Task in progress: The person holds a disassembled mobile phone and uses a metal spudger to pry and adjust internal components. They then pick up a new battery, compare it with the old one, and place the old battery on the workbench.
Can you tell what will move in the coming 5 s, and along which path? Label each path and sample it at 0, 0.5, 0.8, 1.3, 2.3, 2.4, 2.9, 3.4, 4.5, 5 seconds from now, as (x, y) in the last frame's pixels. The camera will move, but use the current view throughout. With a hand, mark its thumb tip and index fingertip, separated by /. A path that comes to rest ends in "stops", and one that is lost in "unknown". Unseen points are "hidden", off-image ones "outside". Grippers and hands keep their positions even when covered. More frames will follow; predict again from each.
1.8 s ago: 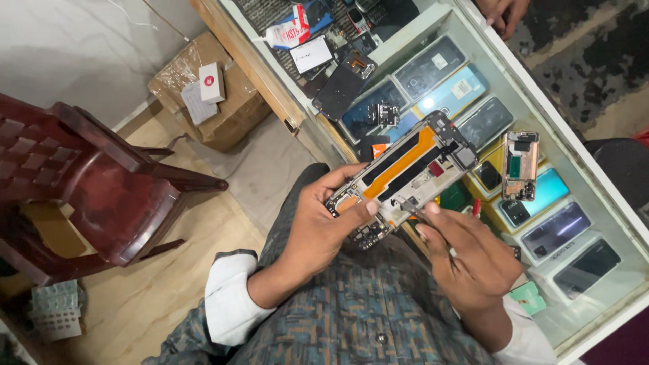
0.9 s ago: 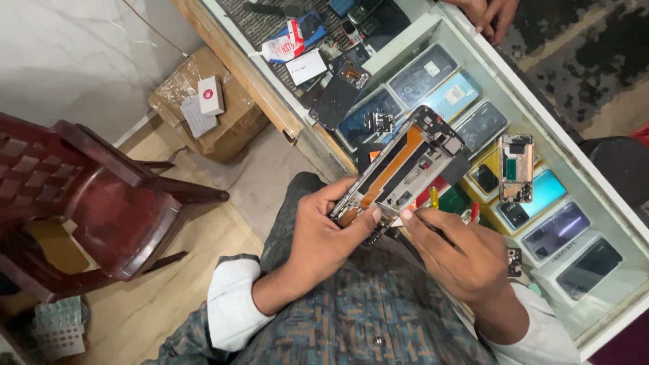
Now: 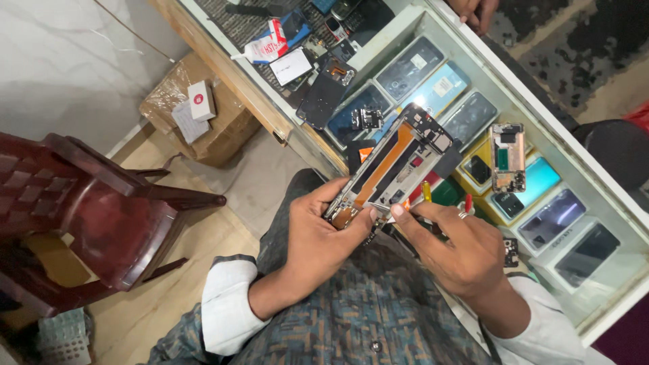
disassembled phone with orange flex cable: (390, 170) (380, 173) (368, 180) (365, 182) (376, 194) (377, 195) (399, 212) (398, 214) (388, 209) (386, 213)
metal spudger tool: (411, 217) (404, 219) (398, 221) (396, 225) (431, 237) (459, 248) (500, 294) (449, 286) (429, 269) (424, 273)
left hand: (373, 210)/(373, 188) (364, 211)/(366, 189) (354, 216)/(356, 195) (355, 224)/(355, 202) (354, 231)/(358, 213) (353, 233)/(358, 220) (365, 237)/(376, 213) (366, 237)/(376, 216) (357, 228)/(370, 211) (355, 228)/(369, 212)
right hand: (405, 220)/(397, 206) (400, 225)/(392, 207) (391, 225)/(384, 212) (393, 225)/(379, 213) (433, 228)/(429, 214) (474, 244)/(464, 220) (448, 268)/(467, 254) (400, 252)/(412, 255) (385, 244)/(394, 246) (383, 249)/(393, 250)

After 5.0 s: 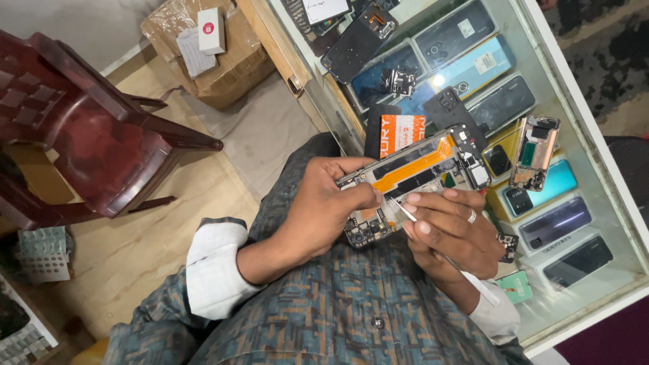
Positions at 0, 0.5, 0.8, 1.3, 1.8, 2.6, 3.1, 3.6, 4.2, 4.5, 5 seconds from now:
metal spudger tool: (446, 255) (442, 256) (437, 252) (438, 253) (427, 250) (442, 262) (437, 256) (436, 247) (437, 244) (435, 251) (427, 249)
left hand: (375, 195)/(393, 181) (381, 196)/(399, 178) (377, 194)/(396, 178) (381, 198)/(395, 185) (379, 201)/(395, 181) (385, 208)/(401, 187) (382, 200)/(396, 183) (378, 195)/(394, 177) (384, 193)/(398, 180) stops
right hand: (404, 223)/(416, 225) (406, 222)/(421, 228) (402, 222)/(417, 225) (415, 227)/(417, 226) (408, 227)/(414, 226) (422, 236)/(425, 233) (413, 226)/(416, 225) (413, 222)/(413, 219) (411, 222)/(418, 217) (409, 225)/(419, 217) (407, 219)/(415, 218)

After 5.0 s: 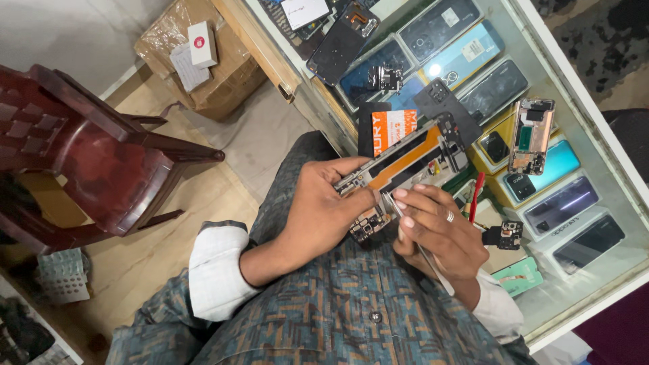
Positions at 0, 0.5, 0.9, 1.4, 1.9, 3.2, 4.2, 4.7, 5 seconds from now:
metal spudger tool: (420, 245) (414, 241) (432, 251) (421, 249) (432, 250) (417, 247) (425, 256) (419, 251) (415, 250)
right hand: (398, 217)/(405, 215) (394, 217)/(398, 214) (410, 222)/(416, 216) (399, 218)/(403, 217) (411, 219)/(415, 218) (393, 220)/(400, 216) (402, 225)/(407, 222) (397, 220)/(399, 217) (393, 218)/(397, 216)

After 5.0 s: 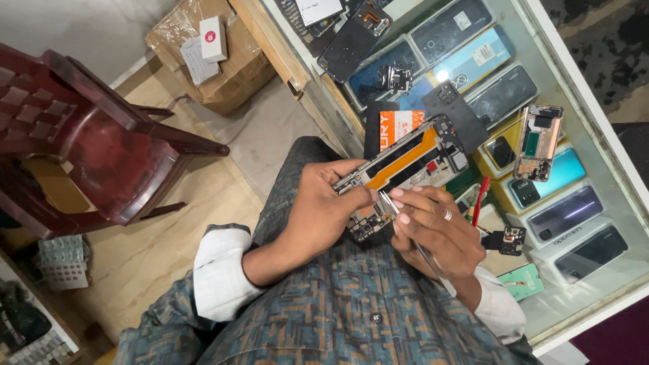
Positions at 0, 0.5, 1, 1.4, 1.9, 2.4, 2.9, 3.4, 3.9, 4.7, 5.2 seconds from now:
disassembled phone with orange flex cable: (400, 177) (398, 180) (404, 180) (405, 176) (410, 153) (415, 144) (408, 145) (409, 155) (405, 155) stops
metal spudger tool: (418, 246) (419, 247) (428, 246) (426, 244) (480, 251) (528, 224) (444, 203) (432, 206) (405, 195) (401, 188) (430, 200)
left hand: (373, 193)/(385, 182) (373, 196)/(385, 185) (378, 195)/(391, 185) (378, 190)/(391, 179) (376, 179)/(388, 163) (382, 174)/(390, 152) (379, 181)/(383, 153) (379, 190)/(389, 165) stops
right hand: (398, 215)/(402, 212) (397, 217)/(402, 213) (403, 215)/(409, 214) (401, 213)/(408, 209) (471, 263)/(467, 226) (596, 337)/(526, 177) (434, 201)/(449, 188) (423, 206)/(422, 196) (418, 207)/(418, 197) (432, 202)/(417, 179) (422, 203)/(417, 192)

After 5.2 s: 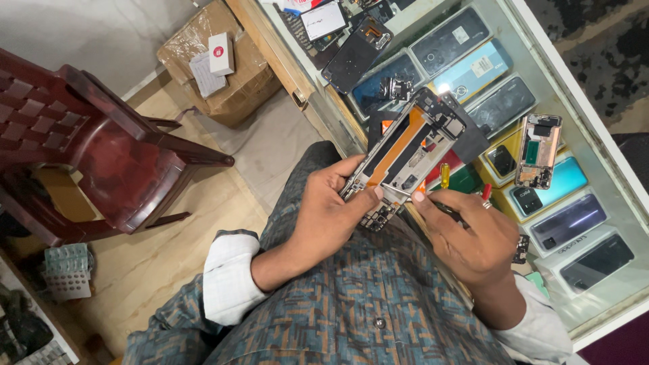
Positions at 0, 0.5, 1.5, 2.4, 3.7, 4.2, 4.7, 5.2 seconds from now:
metal spudger tool: (431, 204) (405, 198) (402, 189) (403, 189) (432, 200) (437, 201) (427, 198) (403, 193)
right hand: (424, 207)/(418, 195) (424, 208)/(415, 199) (432, 203)/(415, 182) (425, 208)/(415, 186) (432, 208)/(419, 188) (433, 206)/(425, 192) (435, 202)/(412, 184) (435, 212)/(414, 187)

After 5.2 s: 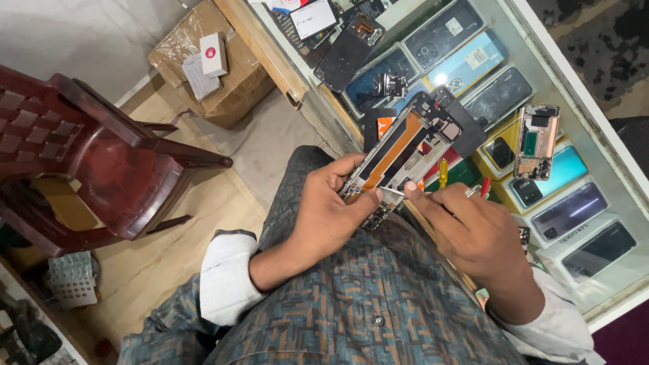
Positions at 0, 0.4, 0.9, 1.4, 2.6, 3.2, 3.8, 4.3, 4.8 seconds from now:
disassembled phone with orange flex cable: (402, 160) (403, 161) (407, 180) (392, 206) (398, 212) (393, 179) (365, 173) (365, 192) (368, 192)
metal spudger tool: (400, 194) (405, 196) (439, 199) (417, 215) (428, 240) (393, 218) (390, 207) (385, 226) (381, 233)
left hand: (380, 192)/(385, 165) (383, 194)/(390, 168) (375, 203)/(389, 177) (366, 221)/(387, 202) (368, 228)/(386, 215) (370, 210)/(375, 184) (354, 174)/(374, 156) (337, 171)/(380, 169) (340, 170)/(381, 181)
right hand: (433, 212)/(411, 187) (426, 214)/(417, 193) (455, 209)/(417, 189) (434, 228)/(403, 209) (417, 241)/(411, 228) (411, 221)/(407, 206) (386, 200)/(385, 185) (377, 219)/(378, 209) (381, 221)/(380, 211)

